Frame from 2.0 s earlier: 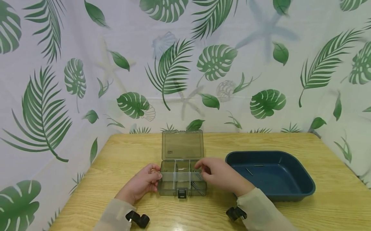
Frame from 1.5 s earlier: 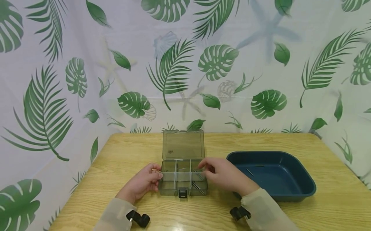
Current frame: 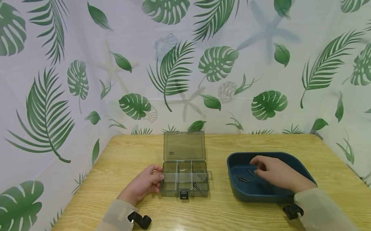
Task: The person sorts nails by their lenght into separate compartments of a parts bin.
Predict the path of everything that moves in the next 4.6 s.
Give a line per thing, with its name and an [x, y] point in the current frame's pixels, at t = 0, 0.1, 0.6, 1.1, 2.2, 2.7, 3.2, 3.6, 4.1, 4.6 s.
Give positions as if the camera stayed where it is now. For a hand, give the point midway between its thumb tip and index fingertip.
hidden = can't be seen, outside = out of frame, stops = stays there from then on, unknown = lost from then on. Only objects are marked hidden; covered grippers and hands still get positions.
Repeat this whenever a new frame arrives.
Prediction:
dark metal nail: [252, 173] [252, 173] [252, 173] [253, 183] [203, 168] [187, 175] [183, 185] stops
right hand: [251, 164] [252, 165] [250, 170] [255, 177] [208, 164] [194, 170] [199, 168] [223, 164] [242, 169] [246, 174]

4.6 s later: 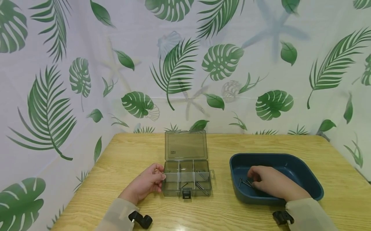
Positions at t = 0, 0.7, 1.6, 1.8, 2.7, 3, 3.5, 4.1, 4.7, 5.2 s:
dark metal nail: [247, 183] [247, 183] [249, 185] [254, 181] [228, 167] [203, 173] [189, 178] stops
right hand: [249, 176] [253, 176] [254, 178] [253, 176] [235, 165] [213, 168] [197, 171] [212, 164] [238, 160] [254, 174]

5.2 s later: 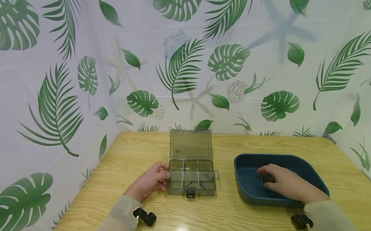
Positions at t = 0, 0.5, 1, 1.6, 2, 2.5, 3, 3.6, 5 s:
short metal nail: [262, 182] [264, 182] [269, 186] [262, 178] [246, 169] [220, 167] [201, 168] [188, 164] hidden
right hand: [259, 175] [263, 177] [266, 179] [260, 173] [246, 164] [222, 163] [204, 164] [194, 160] [241, 160]

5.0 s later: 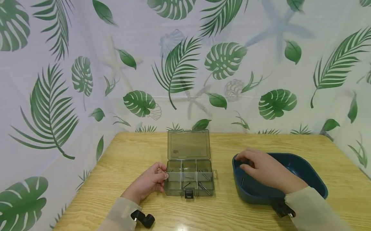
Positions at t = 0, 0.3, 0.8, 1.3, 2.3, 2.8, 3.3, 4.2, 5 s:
short metal nail: [267, 168] [267, 168] [267, 168] [269, 176] [243, 174] [221, 166] [202, 162] hidden hidden
right hand: [239, 159] [257, 166] [264, 169] [265, 176] [241, 169] [223, 162] [207, 159] [198, 156] [228, 162]

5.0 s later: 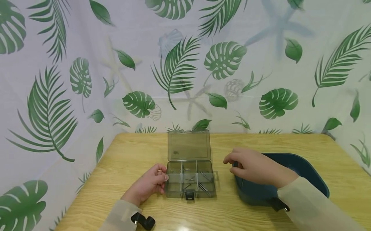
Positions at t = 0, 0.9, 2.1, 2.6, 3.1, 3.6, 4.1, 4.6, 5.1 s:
short metal nail: [243, 182] [243, 182] [249, 186] [243, 164] [207, 164] [184, 167] hidden hidden hidden
left hand: [174, 170] [174, 170] [175, 171] [175, 170] [175, 170] [176, 170] [175, 170] [174, 164] [172, 143]
right hand: [228, 163] [243, 178] [249, 179] [242, 160] [210, 160] [190, 162] [181, 165] [207, 144] [216, 139]

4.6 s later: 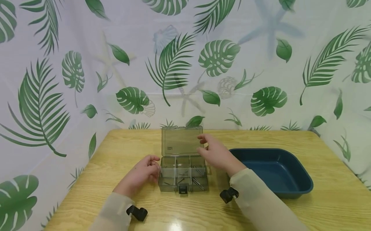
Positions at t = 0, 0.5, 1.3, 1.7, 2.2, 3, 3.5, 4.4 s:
translucent gray parts bin with hinged lid: [183, 160] [183, 160] [182, 161] [182, 168] [182, 175] stops
left hand: [168, 160] [166, 139] [167, 138] [165, 144] [178, 163] [185, 176] [187, 172] [188, 169]
right hand: [201, 140] [209, 135] [207, 136] [209, 141] [201, 161] [191, 178] [189, 173] [189, 169]

